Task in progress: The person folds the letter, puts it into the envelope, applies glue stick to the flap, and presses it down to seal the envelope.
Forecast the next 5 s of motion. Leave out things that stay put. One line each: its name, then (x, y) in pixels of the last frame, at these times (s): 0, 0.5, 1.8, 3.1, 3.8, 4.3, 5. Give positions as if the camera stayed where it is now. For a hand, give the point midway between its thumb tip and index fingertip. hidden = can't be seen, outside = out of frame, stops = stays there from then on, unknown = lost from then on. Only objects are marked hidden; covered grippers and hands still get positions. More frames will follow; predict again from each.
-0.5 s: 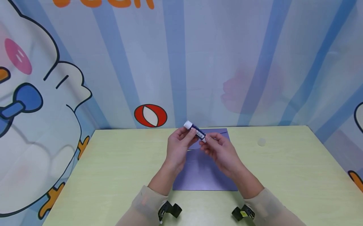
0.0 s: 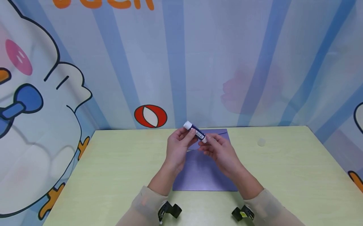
dark blue and white glue stick: (196, 132) (195, 132) (182, 139) (184, 146) (188, 149) (189, 150) (189, 151)
translucent glue stick cap: (261, 143) (261, 143) hidden (234, 135) (208, 144) (204, 147) (203, 149)
left hand: (193, 127) (193, 127) (188, 135) (189, 143) (192, 146) (193, 148) (194, 149)
right hand: (202, 135) (201, 135) (248, 132) (228, 134) (205, 142) (201, 145) (199, 147)

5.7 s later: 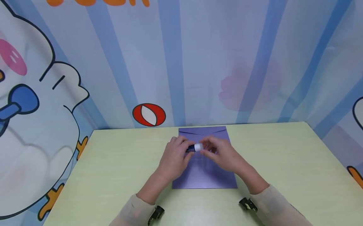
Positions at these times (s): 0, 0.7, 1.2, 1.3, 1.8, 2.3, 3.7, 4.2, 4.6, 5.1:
dark blue and white glue stick: (189, 149) (189, 149) (190, 150) (190, 150) (191, 150) (188, 148) (197, 146) (219, 141) (238, 135) (261, 138)
translucent glue stick cap: (200, 147) (200, 147) (200, 148) (200, 148) (200, 148) (200, 143) (186, 141) (206, 134) (227, 129) (250, 132)
left hand: (193, 147) (193, 148) (194, 148) (194, 148) (195, 148) (193, 145) (191, 142) (188, 140) (179, 139) (171, 143)
right hand: (198, 145) (198, 147) (198, 147) (198, 147) (202, 148) (201, 140) (194, 146) (212, 140) (232, 136) (251, 137)

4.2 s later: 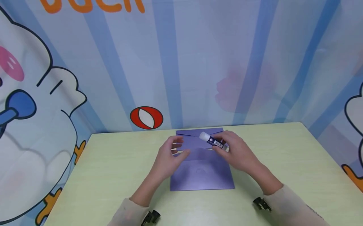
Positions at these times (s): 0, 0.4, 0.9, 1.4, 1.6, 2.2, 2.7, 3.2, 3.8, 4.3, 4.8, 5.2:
dark blue and white glue stick: (215, 142) (234, 136) (257, 138) (267, 141) stops
translucent glue stick cap: (202, 136) (223, 130) (246, 132) (257, 136) stops
left hand: (185, 142) (177, 141) (168, 145) (165, 148) (166, 149) (166, 149) (166, 149) (169, 148) (178, 147) (178, 151) stops
right hand: (209, 141) (228, 137) (248, 138) (258, 140) (259, 141) (258, 143) (258, 143) (254, 138) (230, 141) (216, 148) stops

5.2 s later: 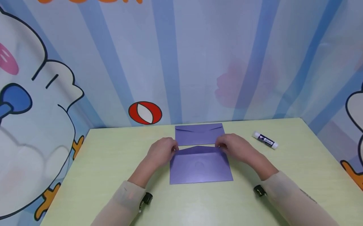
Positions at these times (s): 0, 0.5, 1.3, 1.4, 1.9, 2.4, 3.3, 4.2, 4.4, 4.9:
left hand: (176, 149) (176, 153) (176, 157) (177, 157) (184, 156) (194, 162) (197, 167) (194, 169) (194, 169) (182, 167)
right hand: (216, 145) (217, 150) (217, 156) (216, 156) (210, 156) (201, 160) (202, 169) (203, 169) (203, 169) (213, 166)

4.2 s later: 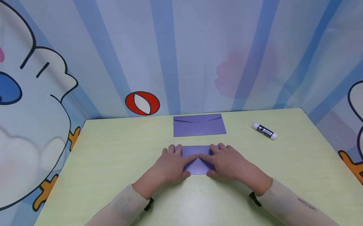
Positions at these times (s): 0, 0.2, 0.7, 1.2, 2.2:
purple envelope: (198, 160) (198, 160) (198, 159) (200, 153) (201, 149)
left hand: (193, 160) (193, 161) (181, 159) (181, 153) (183, 149)
right hand: (201, 160) (202, 161) (212, 158) (215, 152) (216, 148)

